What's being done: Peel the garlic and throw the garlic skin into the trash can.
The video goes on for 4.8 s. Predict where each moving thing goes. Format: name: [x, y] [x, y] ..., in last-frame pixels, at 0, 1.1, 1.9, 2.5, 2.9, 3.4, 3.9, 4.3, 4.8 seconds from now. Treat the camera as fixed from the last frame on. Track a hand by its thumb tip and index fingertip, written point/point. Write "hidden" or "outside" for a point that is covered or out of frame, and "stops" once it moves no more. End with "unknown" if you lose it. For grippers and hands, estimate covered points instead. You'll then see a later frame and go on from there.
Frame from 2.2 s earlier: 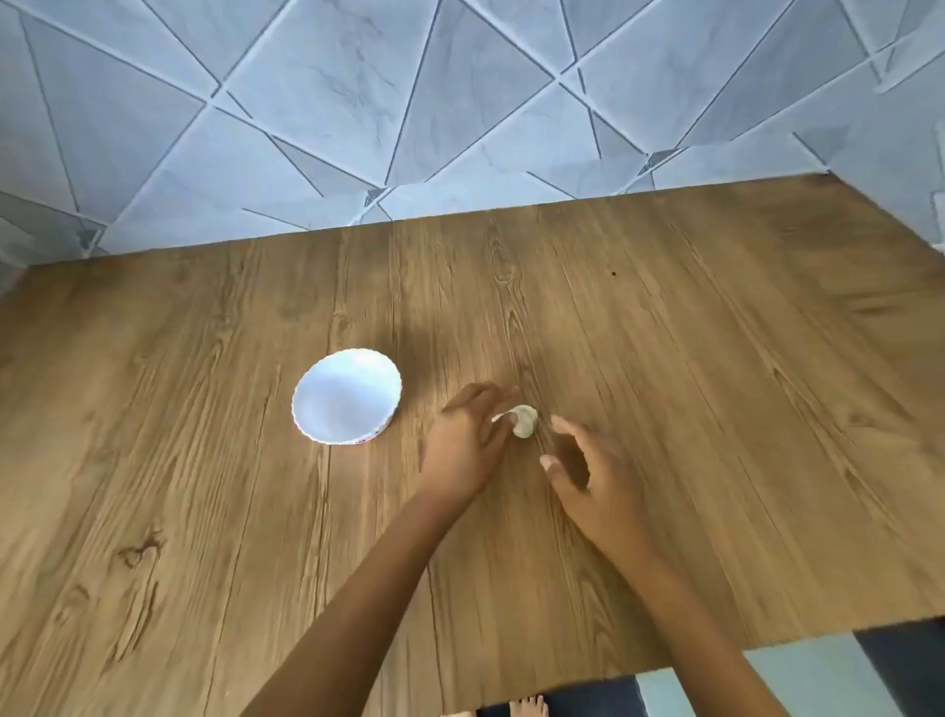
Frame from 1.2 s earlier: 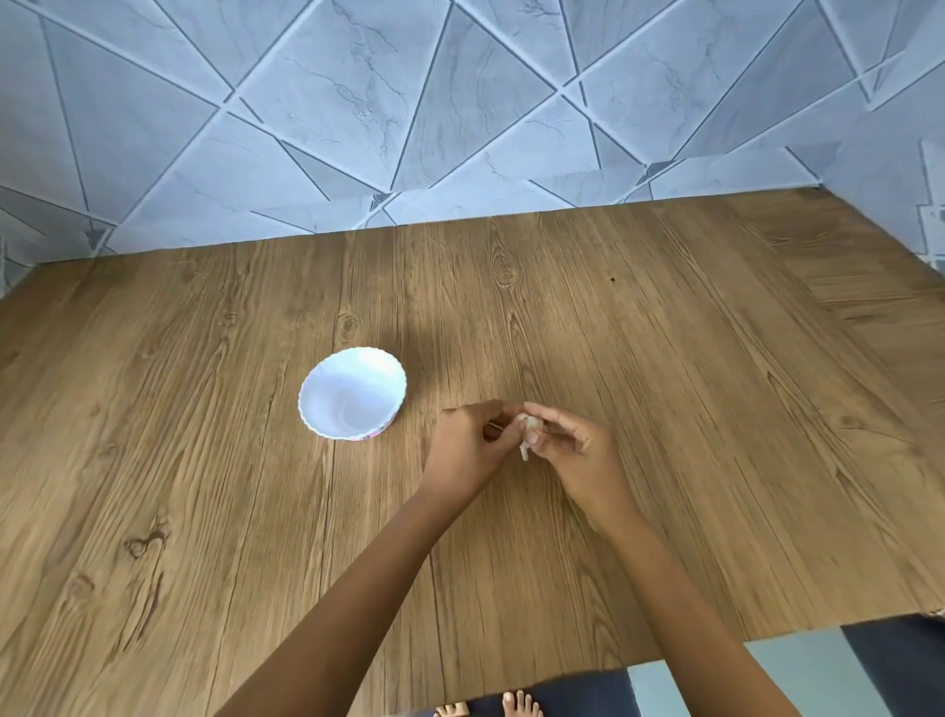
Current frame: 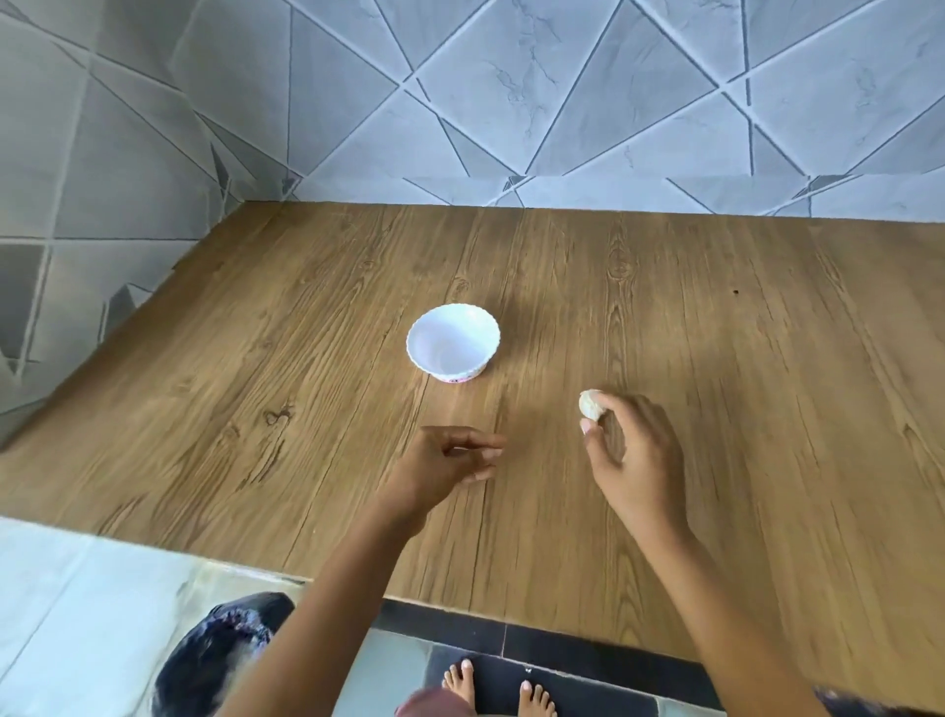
small garlic clove: hidden [458, 485] [453, 480] [457, 482] [461, 476] [439, 472] [446, 480] stops
left hand: [494, 455]/[505, 445] [451, 487]/[460, 481] [451, 479]/[457, 473] [456, 479]/[456, 477] [449, 471]/[454, 475] [432, 473]/[437, 477] [440, 477]/[438, 483] [439, 478]/[442, 486] [439, 468]/[437, 477]
right hand: [586, 425]/[592, 400] [468, 493]/[468, 466] [456, 477]/[459, 480] [457, 489]/[446, 495] [465, 479]/[461, 494] [464, 489]/[467, 488] [451, 488]/[443, 476] stops

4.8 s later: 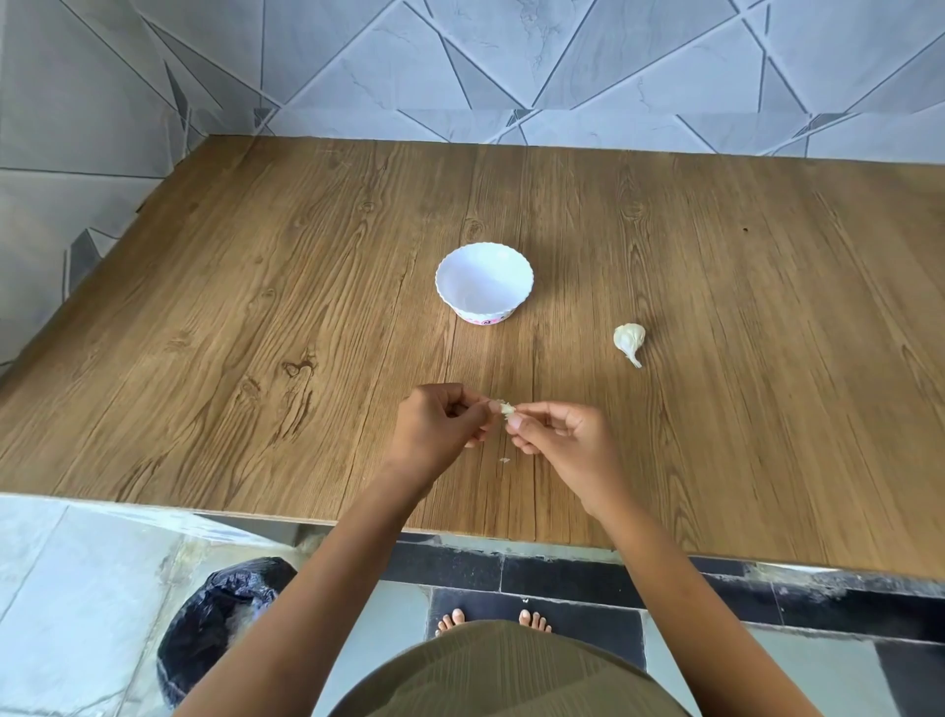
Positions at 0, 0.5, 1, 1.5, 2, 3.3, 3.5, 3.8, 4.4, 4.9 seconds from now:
small garlic clove: [506, 409] [508, 411] [513, 406] [508, 414] [508, 408] [521, 413] [521, 413] [496, 401] [444, 365] [432, 363]
left hand: [492, 405]/[491, 414] [493, 407]/[493, 420] [503, 409]/[506, 422] [497, 411]/[494, 421] [500, 400]/[490, 413] [511, 412]/[513, 410] [512, 413]/[517, 407] [483, 401]/[487, 401] [431, 365]/[430, 364] [417, 372]/[418, 373]
right hand: [511, 421]/[508, 409] [514, 417]/[512, 407] [528, 414]/[520, 412] [513, 417]/[508, 407] [513, 415]/[514, 401] [526, 414]/[523, 410] [528, 413]/[521, 419] [517, 424]/[530, 426] [528, 429]/[520, 408] [526, 454]/[537, 400]

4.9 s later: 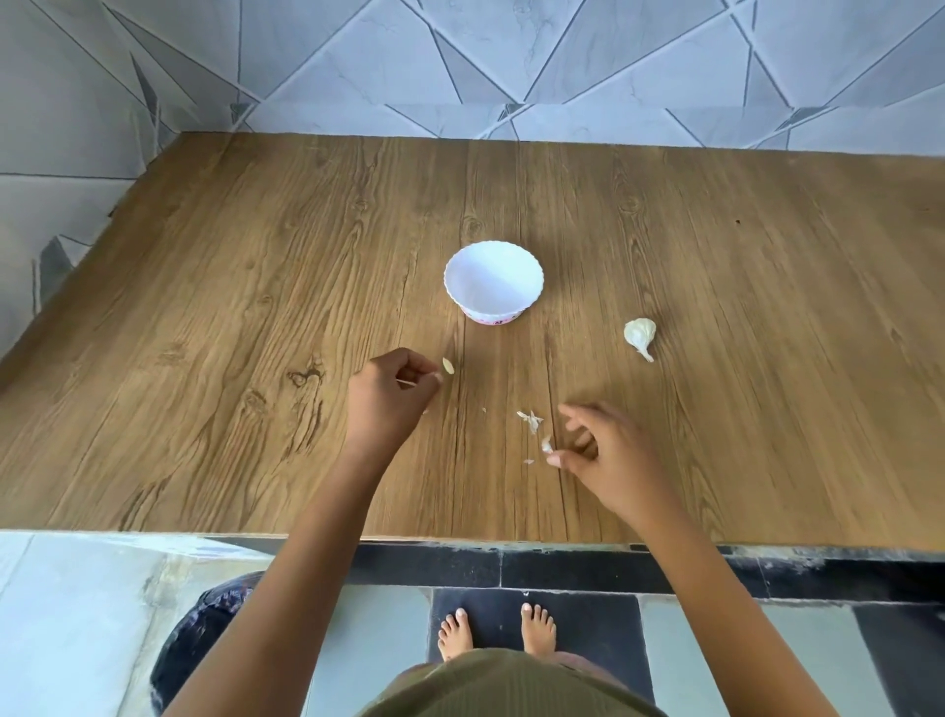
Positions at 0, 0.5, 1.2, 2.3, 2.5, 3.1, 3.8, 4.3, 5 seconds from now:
papery garlic skin scraps: [530, 421] [517, 428] hidden [422, 425] [458, 425] [455, 438] [455, 432] [487, 423] [472, 430]
left hand: [433, 377]/[435, 378] [401, 394]/[405, 389] [471, 373]/[488, 369] [417, 391]/[435, 391] [458, 393]/[479, 390] [458, 404]/[481, 399] [459, 400]/[483, 396] [485, 392]/[511, 391] [473, 397]/[500, 395]
right hand: [549, 455]/[555, 400] [520, 427]/[517, 426] [490, 392]/[470, 390] [496, 398]/[484, 406] [477, 406]/[470, 407] [525, 457]/[526, 410] [543, 406]/[534, 412] [501, 412]/[506, 408] [541, 415]/[534, 404]

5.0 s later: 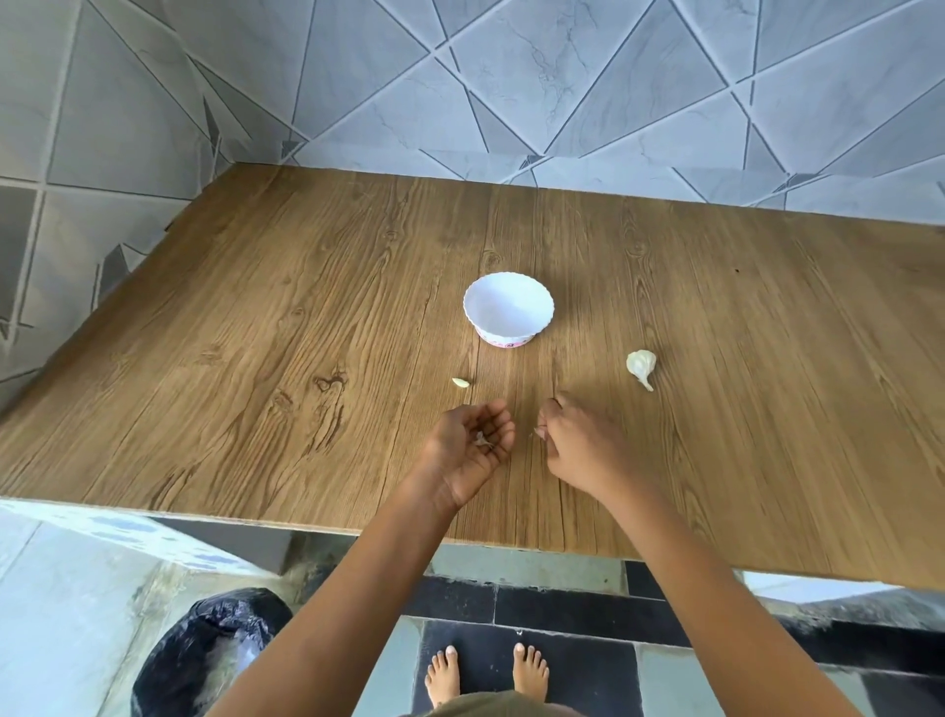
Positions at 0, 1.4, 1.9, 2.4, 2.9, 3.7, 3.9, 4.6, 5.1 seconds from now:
papery garlic skin scraps: [481, 439] [473, 434] [467, 431] [468, 431] [504, 431] [490, 447] [396, 504] outside hidden
left hand: [483, 410]/[509, 408] [476, 403]/[501, 402] [468, 400]/[495, 398] [470, 400]/[495, 398] [503, 402]/[524, 400] [482, 420]/[510, 409] [388, 474]/[406, 458] outside [158, 696]/[166, 687]
right hand: [545, 433]/[540, 423] [541, 423]/[536, 427] [544, 412]/[538, 416] [539, 417]/[528, 413] [520, 412]/[519, 412] [540, 407]/[524, 393] [457, 430]/[438, 422] [42, 674]/[8, 686] [190, 660]/[185, 667]

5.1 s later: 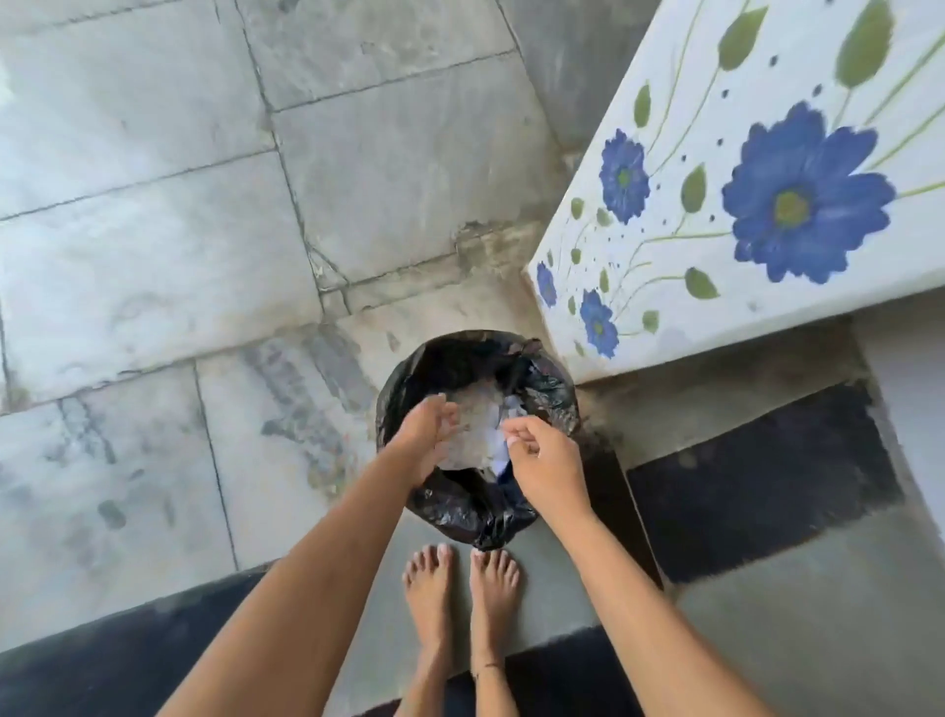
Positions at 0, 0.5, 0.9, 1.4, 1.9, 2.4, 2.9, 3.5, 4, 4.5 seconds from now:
left hand: [446, 404]/[462, 414] [444, 418]/[464, 400] [436, 397]/[455, 384] [564, 570]/[523, 420] unknown
right hand: [512, 435]/[498, 429] [483, 431]/[477, 432] [483, 418]/[477, 411] [761, 555]/[742, 427] unknown

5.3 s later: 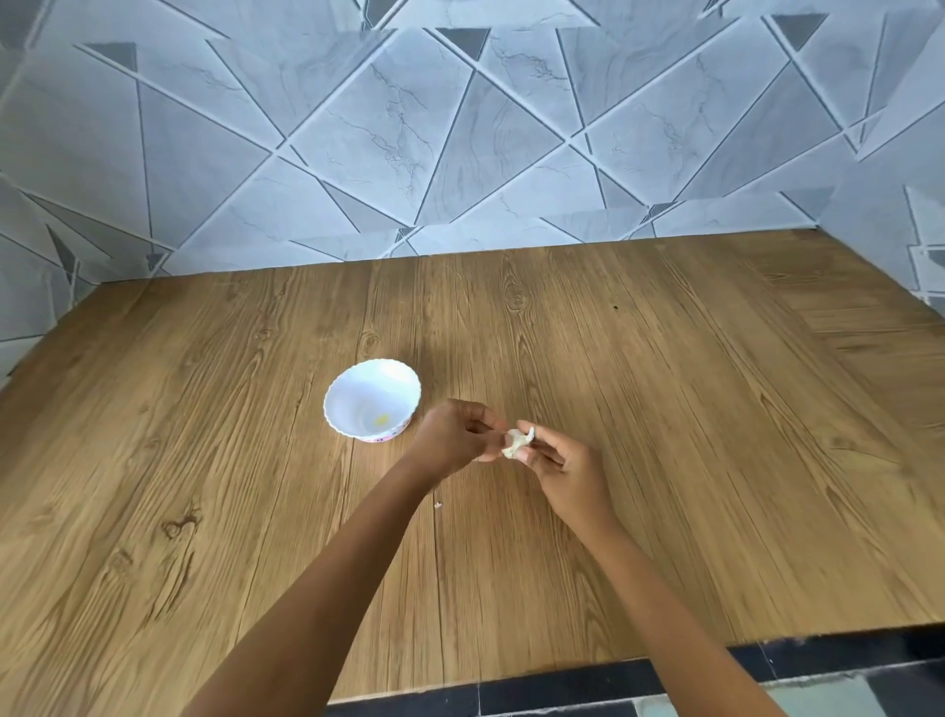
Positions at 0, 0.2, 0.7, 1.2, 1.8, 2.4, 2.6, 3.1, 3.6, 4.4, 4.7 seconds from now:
small garlic clove: hidden hidden [489, 436] [457, 441] [430, 516] [413, 560] [418, 557] [420, 547] [420, 543] [417, 532] [420, 533]
left hand: [502, 443]/[502, 435] [505, 442]/[501, 438] [477, 427]/[490, 430] [451, 442]/[458, 439] [431, 518]/[433, 515] [417, 554]/[414, 553] [421, 552]/[417, 542] [415, 554]/[421, 544] [420, 543]/[422, 545] [413, 533]/[415, 523] [416, 533]/[415, 534]
right hand: [517, 450]/[518, 419] [514, 447]/[515, 419] [512, 443]/[507, 421] [502, 439]/[502, 426] [485, 505]/[487, 477] [450, 554]/[468, 505] [454, 552]/[472, 510] [432, 554]/[428, 527] [426, 541]/[426, 555] [418, 535]/[415, 525] [419, 541]/[419, 530]

